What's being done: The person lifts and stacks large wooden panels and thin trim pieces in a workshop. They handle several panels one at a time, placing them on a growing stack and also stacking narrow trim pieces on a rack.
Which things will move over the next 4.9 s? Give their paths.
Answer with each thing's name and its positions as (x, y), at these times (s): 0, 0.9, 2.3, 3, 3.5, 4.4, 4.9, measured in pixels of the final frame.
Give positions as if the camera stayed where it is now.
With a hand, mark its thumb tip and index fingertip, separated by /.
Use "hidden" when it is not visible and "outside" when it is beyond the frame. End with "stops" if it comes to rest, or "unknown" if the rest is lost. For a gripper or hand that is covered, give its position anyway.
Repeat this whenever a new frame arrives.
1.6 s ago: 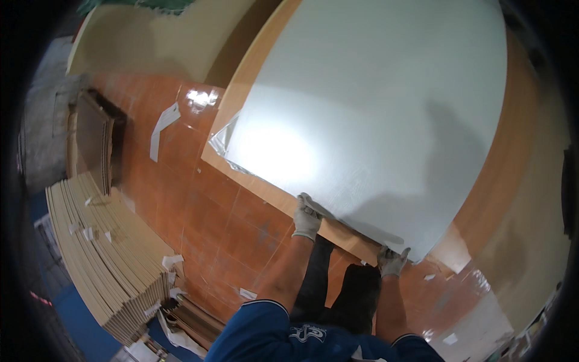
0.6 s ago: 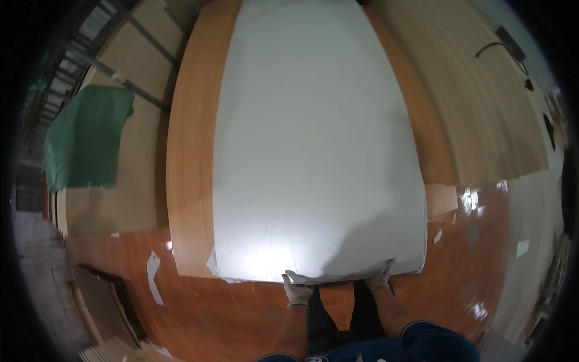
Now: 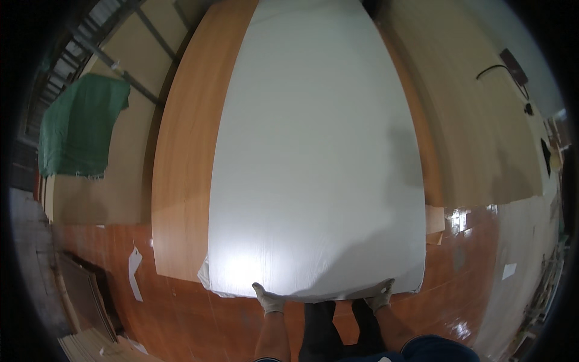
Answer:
white plastic-wrapped panel: (317, 140) (324, 147) (343, 182) (347, 149) (346, 137) (348, 129) (348, 129)
left hand: (253, 283)/(263, 283) (267, 298)/(283, 289) (308, 260)/(314, 260) (310, 260)/(316, 256) (312, 258)/(319, 254) (310, 266)/(317, 267) (295, 329)/(302, 331)
right hand: (395, 280)/(377, 278) (398, 299)/(384, 290) (411, 251)/(400, 250) (409, 253)/(396, 250) (408, 246)/(394, 243) (389, 257)/(390, 259) (414, 274)/(415, 277)

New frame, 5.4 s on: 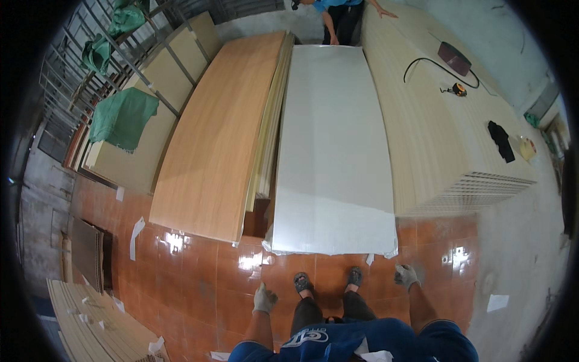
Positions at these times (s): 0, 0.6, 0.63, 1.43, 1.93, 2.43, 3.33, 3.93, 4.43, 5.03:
orange-brown wood-grain panel: (222, 131) (222, 131) (222, 131) (222, 131) (222, 131) (222, 131) (222, 131) (202, 181) stops
left hand: (261, 283)/(266, 286) (254, 295)/(259, 296) (254, 297)/(259, 299) (276, 307)/(277, 309) (281, 341)/(281, 342) (211, 317)/(216, 316) (148, 220)/(153, 224) (151, 214)/(157, 219) (156, 214)/(157, 216) (156, 213)/(162, 214)
right hand: (396, 264)/(398, 269) (392, 279)/(393, 283) (394, 277)/(395, 280) (408, 259)/(408, 261) (404, 270)/(404, 271) (331, 276)/(333, 278) (195, 249)/(196, 253) (203, 247)/(202, 250) (209, 253)/(206, 256) (208, 255)/(206, 253)

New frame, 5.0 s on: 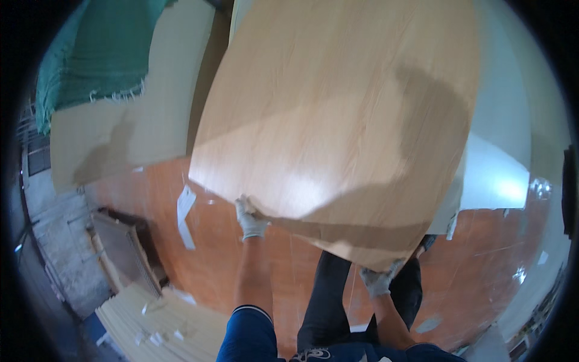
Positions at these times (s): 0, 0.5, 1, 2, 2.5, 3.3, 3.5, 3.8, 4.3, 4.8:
orange-brown wood-grain panel: (344, 113) (430, 66) (505, 104) (518, 136) (497, 131) (492, 138) (495, 141) stops
left hand: (246, 199)/(257, 193) (310, 223)/(321, 214) (412, 270)/(420, 256) (479, 261)/(475, 253) (465, 236)/(464, 227) (439, 236)/(443, 232) (438, 246)/(437, 231) (439, 242)/(434, 229) (439, 240)/(429, 231) (439, 240)/(428, 233)
right hand: (399, 262)/(383, 252) (467, 267)/(455, 258) (518, 287)/(510, 274) (534, 250)/(525, 245) (520, 229)/(512, 224) (514, 229)/(508, 222) stops

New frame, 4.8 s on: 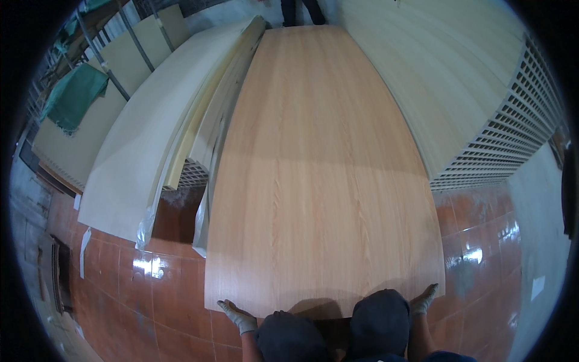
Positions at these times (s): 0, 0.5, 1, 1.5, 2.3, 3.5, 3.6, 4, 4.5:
orange-brown wood-grain panel: (317, 161) (316, 163) (315, 165) (317, 164) (316, 168) (315, 124) stops
right hand: (438, 287)/(431, 283) (438, 287)/(430, 283) (440, 286)/(434, 282) (440, 286)/(434, 283) (441, 283)/(434, 279) (410, 254)/(409, 255) (405, 262)/(407, 263) (378, 263)/(384, 262) (316, 253)/(336, 266)

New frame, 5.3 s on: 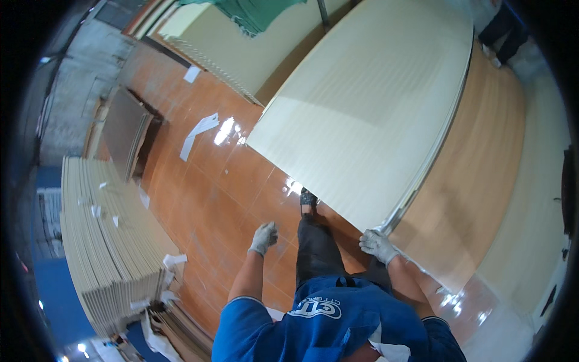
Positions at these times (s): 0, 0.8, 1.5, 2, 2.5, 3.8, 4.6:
cream striped panel: (375, 109) (354, 104) (368, 83) (387, 79) (410, 108) (461, 246) (437, 261)
left hand: (274, 222)/(273, 224) (253, 132)/(255, 142) (254, 135)/(252, 149) (262, 141)/(259, 155) (269, 156)/(268, 168) (317, 271)/(311, 270) (334, 272)/(328, 269)
right hand: (370, 231)/(367, 232) (344, 216)/(338, 210) (358, 217)/(350, 213) (380, 223)/(370, 211) (390, 245)/(378, 233) (393, 337)/(387, 326) (396, 324)/(392, 317)

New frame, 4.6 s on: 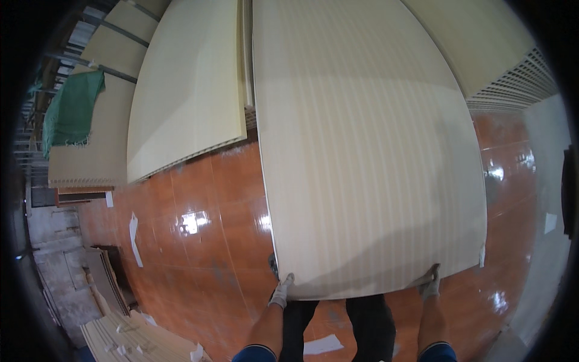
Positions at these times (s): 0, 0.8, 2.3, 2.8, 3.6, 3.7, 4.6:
cream striped panel: (366, 136) (360, 137) (355, 122) (350, 78) (337, 34) stops
left hand: (290, 275)/(289, 275) (272, 272)/(289, 269) (255, 181)/(272, 186) (262, 168)/(265, 171) (244, 325)/(250, 323) (244, 327)/(251, 325) outside
right hand: (439, 267)/(429, 262) (432, 265)/(428, 260) (437, 164)/(433, 163) (429, 153)/(424, 153) (450, 289)/(449, 289) (459, 284)/(459, 284) (429, 339)/(432, 339)

